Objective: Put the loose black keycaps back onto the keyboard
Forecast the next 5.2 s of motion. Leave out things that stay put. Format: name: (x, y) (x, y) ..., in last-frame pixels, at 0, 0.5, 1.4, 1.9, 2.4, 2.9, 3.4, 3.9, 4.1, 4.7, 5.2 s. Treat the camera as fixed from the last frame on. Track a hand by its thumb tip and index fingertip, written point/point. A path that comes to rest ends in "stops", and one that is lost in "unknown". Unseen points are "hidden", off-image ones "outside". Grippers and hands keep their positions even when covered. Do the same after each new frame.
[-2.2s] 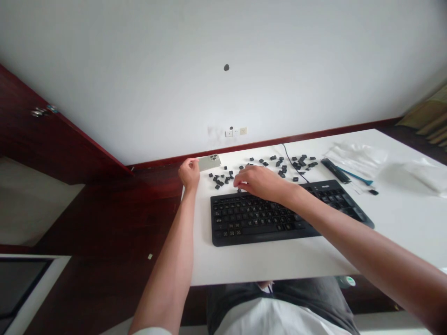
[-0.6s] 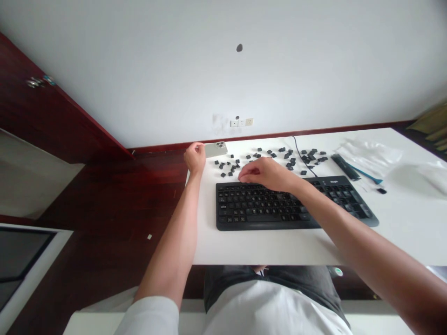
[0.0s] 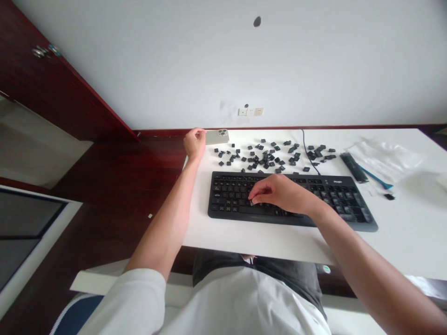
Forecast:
right hand: (254, 200)/(250, 202) (255, 199)/(248, 205) (254, 203)/(248, 202) (253, 202)/(254, 211) (254, 199)/(254, 208) (255, 199)/(252, 206) (283, 154)/(279, 156) (318, 144)/(313, 146) (321, 145)/(314, 147) (326, 157)/(324, 158) (304, 152)/(296, 149)

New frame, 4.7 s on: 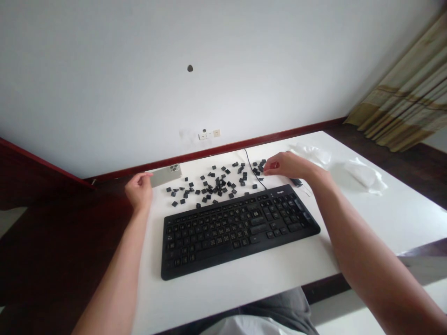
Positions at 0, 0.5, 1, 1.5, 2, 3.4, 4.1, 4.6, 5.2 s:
black keycap: hidden hidden hidden (214, 193) (214, 194) (190, 249) (189, 253) (190, 254) hidden
left hand: (146, 178)/(151, 175) (149, 178)/(155, 175) (176, 178)/(180, 177) (183, 181)/(187, 178) (165, 177)/(169, 175) stops
right hand: (266, 173)/(265, 174) (247, 173)/(242, 171) (224, 190)/(219, 189) (217, 194)/(214, 196) (218, 195)/(214, 194) (195, 249)/(190, 251) (193, 247)/(192, 257) (192, 250)/(196, 261) (190, 262)/(195, 269)

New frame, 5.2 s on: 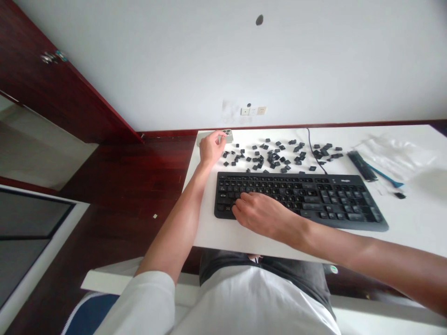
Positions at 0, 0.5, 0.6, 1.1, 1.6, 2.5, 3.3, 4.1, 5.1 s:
black keycap: hidden (249, 158) (248, 158) (245, 167) (236, 203) (234, 203) hidden hidden hidden
left hand: (222, 139)/(227, 139) (215, 134)/(218, 134) (216, 134)/(218, 134) (216, 135)/(218, 135) (217, 135)/(219, 136) (218, 136)/(221, 136) (219, 137)/(222, 138) (220, 138)/(222, 138) (246, 209)/(249, 197)
right hand: (242, 210)/(243, 217) (250, 159)/(247, 157) (248, 159)/(248, 157) (252, 168)/(244, 168) (240, 201)/(235, 205) (238, 202)/(233, 203) (240, 212)/(239, 218) (297, 151)/(285, 151) (292, 163)/(279, 162)

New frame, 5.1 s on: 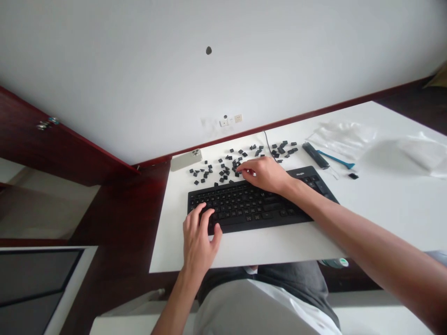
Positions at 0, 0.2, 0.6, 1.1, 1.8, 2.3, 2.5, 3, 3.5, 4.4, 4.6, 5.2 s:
right hand: (246, 171)/(238, 172) (246, 171)/(237, 173) (244, 173)/(236, 174) (245, 174)/(236, 175) (244, 175)/(236, 178) stops

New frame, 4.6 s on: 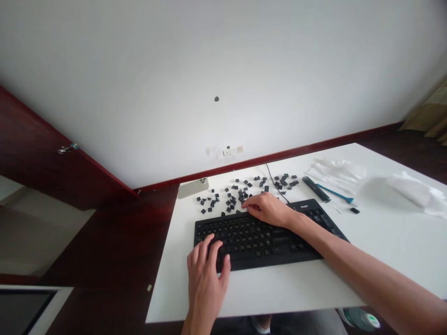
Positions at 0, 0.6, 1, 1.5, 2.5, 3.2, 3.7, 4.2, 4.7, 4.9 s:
left hand: (222, 255)/(222, 244) (221, 256)/(222, 243) (218, 257)/(223, 250) (219, 259)/(227, 247) (192, 189)/(193, 191) stops
right hand: (250, 208)/(242, 210) (250, 208)/(242, 211) (250, 210)/(240, 213) (250, 210)/(240, 213) (257, 192)/(253, 191) (223, 188)/(224, 188) (220, 186)/(220, 187) (204, 199)/(201, 199) (204, 202)/(201, 205) (204, 199)/(197, 200)

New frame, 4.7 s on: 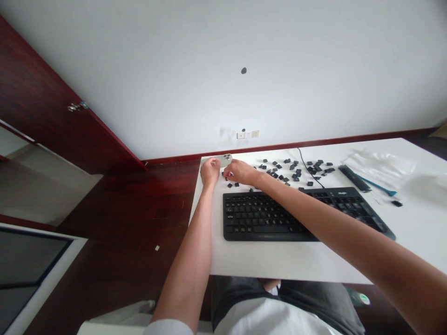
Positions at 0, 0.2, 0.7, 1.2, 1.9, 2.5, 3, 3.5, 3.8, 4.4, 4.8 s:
black keycap: hidden hidden hidden hidden (244, 163) (246, 166) (243, 168) (245, 166) (254, 169) (273, 172) hidden
left hand: (217, 161)/(219, 162) (218, 161)/(220, 163) (219, 162)/(220, 164) (219, 162)/(221, 164) (219, 162)/(220, 165) (219, 162)/(220, 164) (219, 162)/(220, 164) (219, 162)/(221, 164) (228, 159)/(229, 162) (266, 175)/(264, 171) (234, 166)/(232, 163)
right hand: (230, 176)/(225, 179) (231, 173)/(223, 173) (253, 178)/(250, 180) (245, 164)/(240, 166) (248, 165)/(244, 164) (251, 165)/(247, 167) (246, 169)/(238, 169) (246, 165)/(244, 166) (254, 169)/(256, 169) (277, 171)/(274, 174) (304, 157)/(300, 158)

